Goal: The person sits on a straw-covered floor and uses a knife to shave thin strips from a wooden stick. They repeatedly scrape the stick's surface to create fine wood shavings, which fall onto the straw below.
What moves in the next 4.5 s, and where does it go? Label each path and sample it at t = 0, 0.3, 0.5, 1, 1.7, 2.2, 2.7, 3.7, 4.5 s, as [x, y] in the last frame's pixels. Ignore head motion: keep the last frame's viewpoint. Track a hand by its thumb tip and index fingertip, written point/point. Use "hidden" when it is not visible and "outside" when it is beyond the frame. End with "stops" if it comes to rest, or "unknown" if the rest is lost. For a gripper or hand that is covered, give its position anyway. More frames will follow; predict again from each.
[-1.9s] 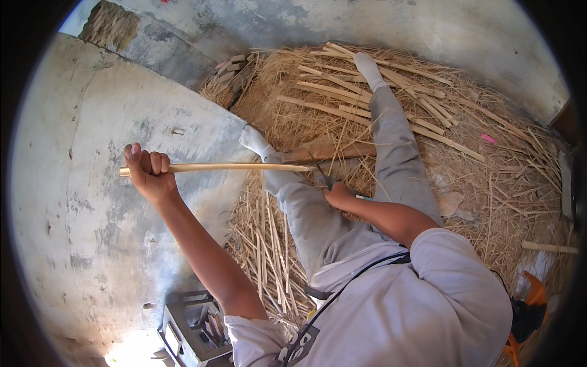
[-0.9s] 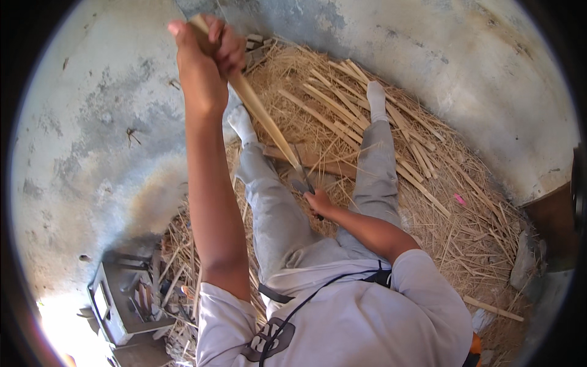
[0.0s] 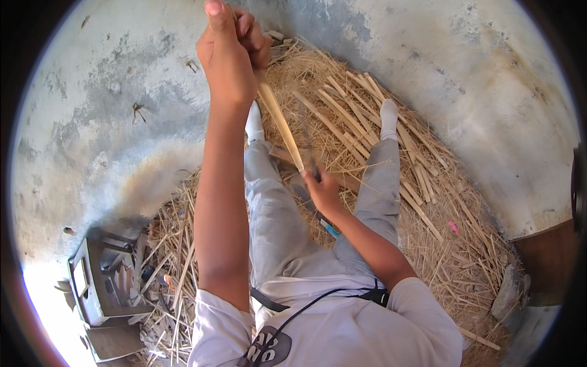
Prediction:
long bamboo stick: [274, 112] [277, 107] [271, 106] [288, 104] [266, 104] [268, 106] [272, 100] [270, 114] [193, 116]
dark-handled knife: [310, 151] [313, 188] [314, 172] [309, 170] [327, 140] [342, 140] [336, 146] [307, 201] [322, 193]
left hand: outside/[240, 36] outside/[247, 32] [201, 2]/[237, 34] outside/[249, 32] [166, 13]/[208, 42] [164, 18]/[203, 44] [171, 14]/[212, 40] [159, 17]/[203, 41] unknown
right hand: [304, 174]/[309, 182] [308, 202]/[313, 207] [310, 187]/[316, 197] [312, 192]/[316, 198] [308, 163]/[306, 175] [316, 163]/[311, 173] [311, 170]/[306, 177] [308, 207]/[310, 213] [317, 201]/[320, 208]

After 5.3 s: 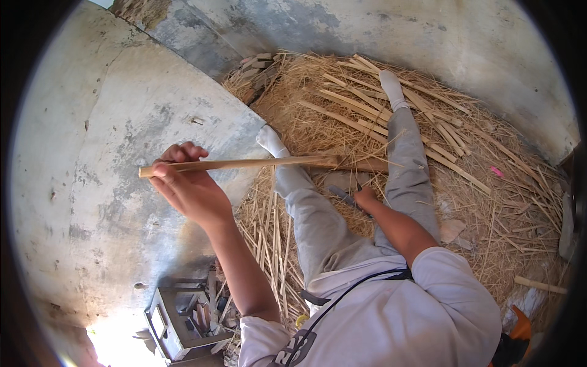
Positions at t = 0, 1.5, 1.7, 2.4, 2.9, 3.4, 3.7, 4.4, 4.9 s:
long bamboo stick: [243, 163] [253, 135] [244, 135] [255, 126] [253, 128] [246, 137] [249, 131] [248, 136] [242, 140]
dark-handled knife: [358, 183] [325, 164] [341, 187] [321, 127] [319, 146] [324, 146] [343, 182] [329, 151] [324, 162]
left hand: [150, 173]/[169, 161] [168, 95]/[197, 106] [163, 93]/[192, 101] [177, 71]/[209, 83] [174, 73]/[202, 84] [161, 93]/[191, 99] [159, 84]/[191, 93] [155, 97]/[185, 104] [152, 105]/[181, 112]
right hand: [355, 192]/[360, 200] [323, 179]/[328, 185] [340, 194]/[346, 200] [324, 161]/[328, 168] [320, 162]/[325, 169] [331, 168]/[337, 178] [344, 191]/[352, 195] [331, 169]/[334, 177] [322, 176]/[325, 179]

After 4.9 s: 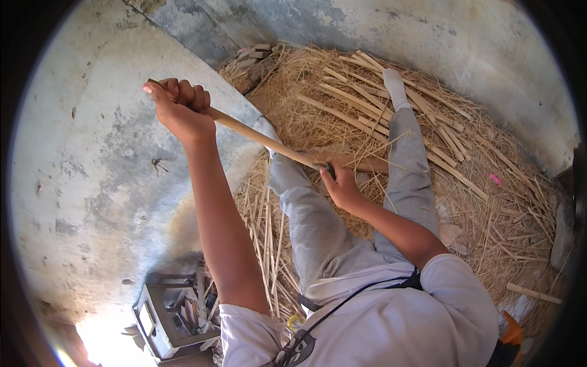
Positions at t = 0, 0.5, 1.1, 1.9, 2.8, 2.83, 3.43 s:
dark-handled knife: [327, 158] [334, 138] [342, 135] [328, 169] [323, 124] [324, 117] [315, 128]
left hand: [143, 86]/[175, 95] [141, 83]/[174, 92] [150, 69]/[184, 79] [152, 70]/[182, 83] [152, 68]/[187, 79] stops
right hand: [324, 173]/[326, 176] [330, 158]/[331, 164] [325, 169]/[326, 172] [326, 176]/[335, 188] [333, 152]/[335, 167] stops

